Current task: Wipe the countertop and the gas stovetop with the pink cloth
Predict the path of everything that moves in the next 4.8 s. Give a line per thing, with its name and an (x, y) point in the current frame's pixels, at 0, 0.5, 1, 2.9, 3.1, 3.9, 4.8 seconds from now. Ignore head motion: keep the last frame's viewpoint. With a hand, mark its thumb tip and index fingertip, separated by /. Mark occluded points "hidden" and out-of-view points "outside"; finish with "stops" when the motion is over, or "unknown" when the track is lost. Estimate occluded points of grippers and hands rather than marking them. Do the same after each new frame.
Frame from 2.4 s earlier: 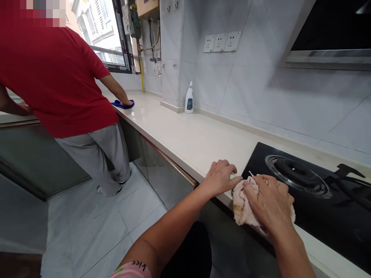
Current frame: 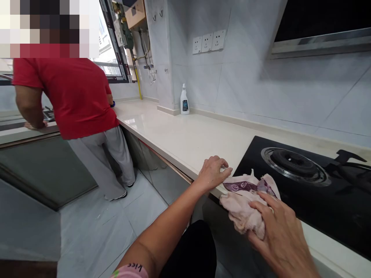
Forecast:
pink cloth with purple pattern: (248, 201) (266, 209) (285, 217) hidden (276, 214) (233, 186) hidden

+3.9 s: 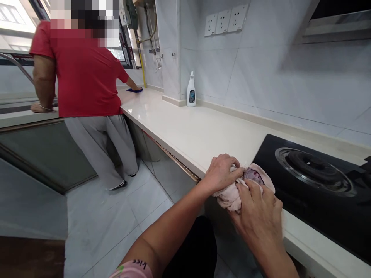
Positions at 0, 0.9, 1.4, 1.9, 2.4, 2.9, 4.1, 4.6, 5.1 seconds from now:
pink cloth with purple pattern: (243, 188) hidden hidden hidden (268, 205) (263, 202) hidden hidden hidden

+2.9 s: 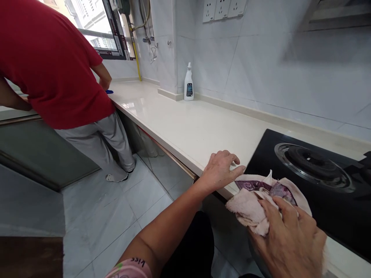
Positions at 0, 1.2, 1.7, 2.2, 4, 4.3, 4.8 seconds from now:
pink cloth with purple pattern: (262, 200) hidden hidden hidden hidden (254, 176) (252, 173)
left hand: (243, 168)/(239, 167) (243, 169)/(238, 166) (241, 168)/(238, 167) (242, 168)/(238, 167) (242, 167)/(238, 167) (233, 168)/(239, 166) (238, 161)/(247, 157)

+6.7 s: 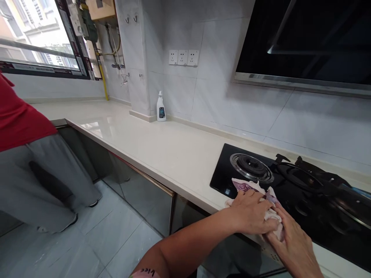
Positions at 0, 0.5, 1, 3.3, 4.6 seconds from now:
pink cloth with purple pattern: (256, 202) (228, 185) (190, 166) (254, 218) (168, 174)
left hand: (280, 225)/(273, 207) (239, 197)/(236, 187) (192, 169)/(194, 166) (278, 255)/(266, 224) (168, 187)/(170, 175)
right hand: (266, 224)/(271, 206) (232, 202)/(235, 186) (189, 176)/(194, 166) (267, 245)/(265, 228) (175, 192)/(172, 176)

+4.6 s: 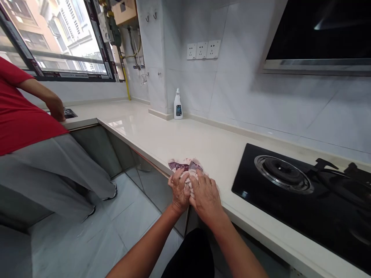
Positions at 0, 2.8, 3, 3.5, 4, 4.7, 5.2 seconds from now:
pink cloth with purple pattern: (187, 173) (266, 221) (248, 209) (200, 179) (210, 186) (321, 252) outside
left hand: (186, 187)/(189, 174) (269, 258)/(280, 240) (248, 243)/(253, 225) (202, 203)/(206, 189) (213, 209)/(216, 197) outside outside
right hand: (193, 192)/(191, 176) (269, 248)/(277, 228) (249, 239)/(254, 215) (204, 203)/(206, 184) (219, 211)/(216, 193) outside/(345, 274) outside

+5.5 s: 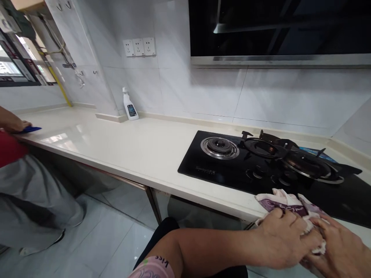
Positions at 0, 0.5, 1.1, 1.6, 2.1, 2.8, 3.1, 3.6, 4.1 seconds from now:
pink cloth with purple pattern: (290, 210) (218, 191) (141, 171) (146, 174) (220, 193) (327, 229) (304, 213) (276, 194) (231, 162)
left hand: (308, 241)/(314, 235) (224, 216)/(227, 202) (143, 188)/(146, 179) (151, 191)/(151, 180) (230, 220)/(229, 202) (320, 227)/(328, 210) (268, 191)/(270, 187) (211, 166)/(211, 160) (213, 168)/(211, 160)
right hand: (303, 238)/(308, 222) (226, 213)/(227, 196) (148, 190)/(146, 174) (147, 194)/(150, 180) (231, 218)/(227, 199) (327, 227)/(329, 212) unknown

